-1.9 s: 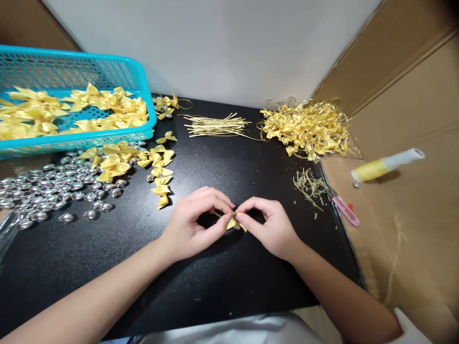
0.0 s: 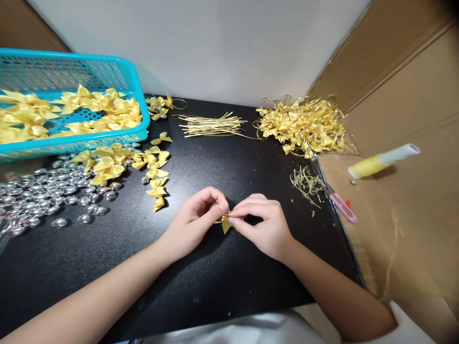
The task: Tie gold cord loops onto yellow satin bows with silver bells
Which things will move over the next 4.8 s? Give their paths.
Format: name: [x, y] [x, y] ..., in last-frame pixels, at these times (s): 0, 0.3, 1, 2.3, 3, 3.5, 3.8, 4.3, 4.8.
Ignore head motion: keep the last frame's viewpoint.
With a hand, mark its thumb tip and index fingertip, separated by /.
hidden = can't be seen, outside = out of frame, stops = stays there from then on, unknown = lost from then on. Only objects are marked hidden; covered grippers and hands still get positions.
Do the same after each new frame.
yellow satin bow with silver bell and gold cord: [225, 222] [229, 223] [233, 209] [240, 213] stops
left hand: [232, 205]/[225, 212] [229, 210]/[228, 216] [226, 214]/[229, 219] [240, 201]/[233, 200] [243, 202]/[235, 198] [238, 200]/[235, 194] [241, 186]/[240, 188] [244, 202]/[244, 200] [238, 202]/[242, 204]
right hand: [229, 216]/[229, 222] [232, 213]/[231, 224] [236, 209]/[234, 208] [243, 199]/[242, 199] [243, 196]/[243, 196] [245, 193]/[245, 194] [247, 192]/[248, 193] [246, 193]/[245, 194] [245, 195]/[246, 196]

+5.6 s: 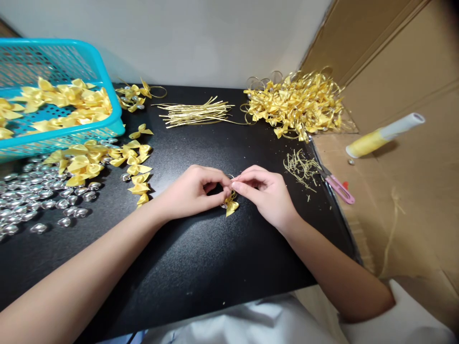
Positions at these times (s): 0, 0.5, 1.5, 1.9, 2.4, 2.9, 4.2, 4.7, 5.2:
right hand: [231, 185]/[231, 187] [234, 182]/[235, 184] [235, 181]/[237, 182] [233, 182]/[234, 184] [234, 181]/[235, 181] [235, 182]/[235, 182] [235, 181]/[225, 176] [228, 193]/[228, 193] [226, 196]/[226, 200]

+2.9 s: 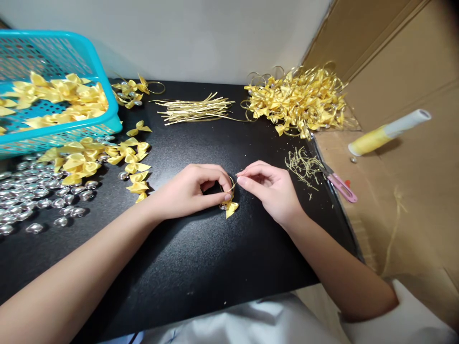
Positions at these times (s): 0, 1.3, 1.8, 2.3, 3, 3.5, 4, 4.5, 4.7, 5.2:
yellow satin bow with silver bell and gold cord: [229, 206] [226, 205] [226, 205] [225, 208] [225, 211] [225, 214] stops
left hand: [233, 198]/[229, 200] [231, 191]/[230, 195] [231, 190]/[231, 189] [231, 192]/[227, 194] [231, 193]/[227, 196] [230, 191]/[225, 194] [231, 192]/[227, 195] [232, 193]/[228, 196] [232, 193]/[228, 195] [230, 190]/[226, 192]
right hand: [237, 180]/[237, 180] [236, 179]/[226, 174] [229, 192]/[229, 192] [227, 195]/[226, 198] [227, 197]/[226, 202] [227, 202]/[228, 211] [231, 197]/[229, 201] [225, 198]/[226, 203] [227, 199]/[228, 205] [229, 203]/[230, 210]

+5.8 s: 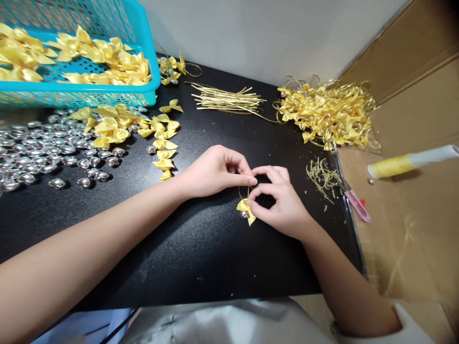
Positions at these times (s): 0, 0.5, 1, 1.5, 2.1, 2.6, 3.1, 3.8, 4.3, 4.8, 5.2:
yellow satin bow with silver bell and gold cord: [246, 211] [249, 212] [249, 212] [247, 215] [248, 216] [248, 214] [249, 199] [247, 200] [249, 200] [251, 199] [252, 198]
left hand: [257, 184]/[251, 185] [257, 186]/[252, 188] [262, 189]/[254, 190] [258, 182]/[248, 184] [258, 180]/[249, 181] [240, 174]/[233, 173] [248, 188]/[247, 189] [245, 188]/[243, 193] stops
right hand: [249, 200]/[250, 207] [256, 194]/[249, 201] [249, 196]/[248, 202] [249, 200]/[248, 208] [255, 202]/[248, 205] [251, 200]/[251, 207] [250, 185]/[250, 191] [251, 187]/[251, 195] [251, 191]/[251, 191] [253, 189]/[251, 190] [257, 189]/[256, 193]

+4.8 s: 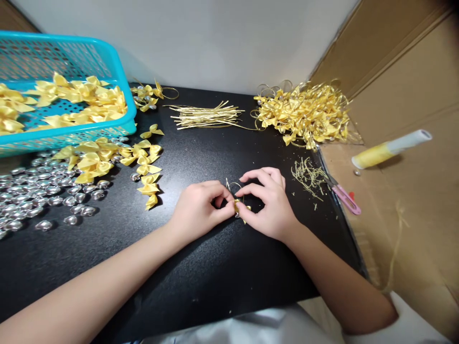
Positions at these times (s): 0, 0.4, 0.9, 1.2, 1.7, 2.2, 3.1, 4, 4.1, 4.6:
left hand: [231, 202]/[230, 208] [232, 203]/[230, 208] [234, 205]/[232, 207] [235, 203]/[235, 205] [235, 205]/[233, 209] [225, 191]/[229, 183] [234, 199]/[234, 201] [234, 198]/[231, 201] stops

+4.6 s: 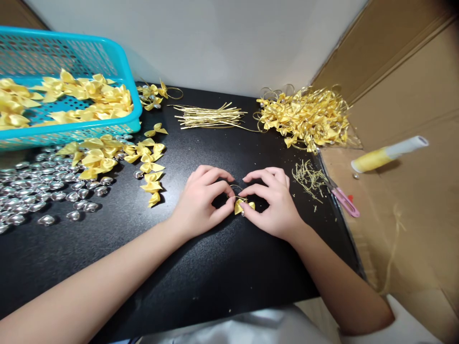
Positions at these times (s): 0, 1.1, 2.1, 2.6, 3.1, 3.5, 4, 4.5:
right hand: [242, 201]/[242, 200] [247, 203]/[242, 203] [246, 203]/[245, 205] [246, 200]/[244, 204] [243, 197]/[242, 205] [249, 193]/[241, 204] [245, 199]/[243, 205] [246, 200]/[244, 206]

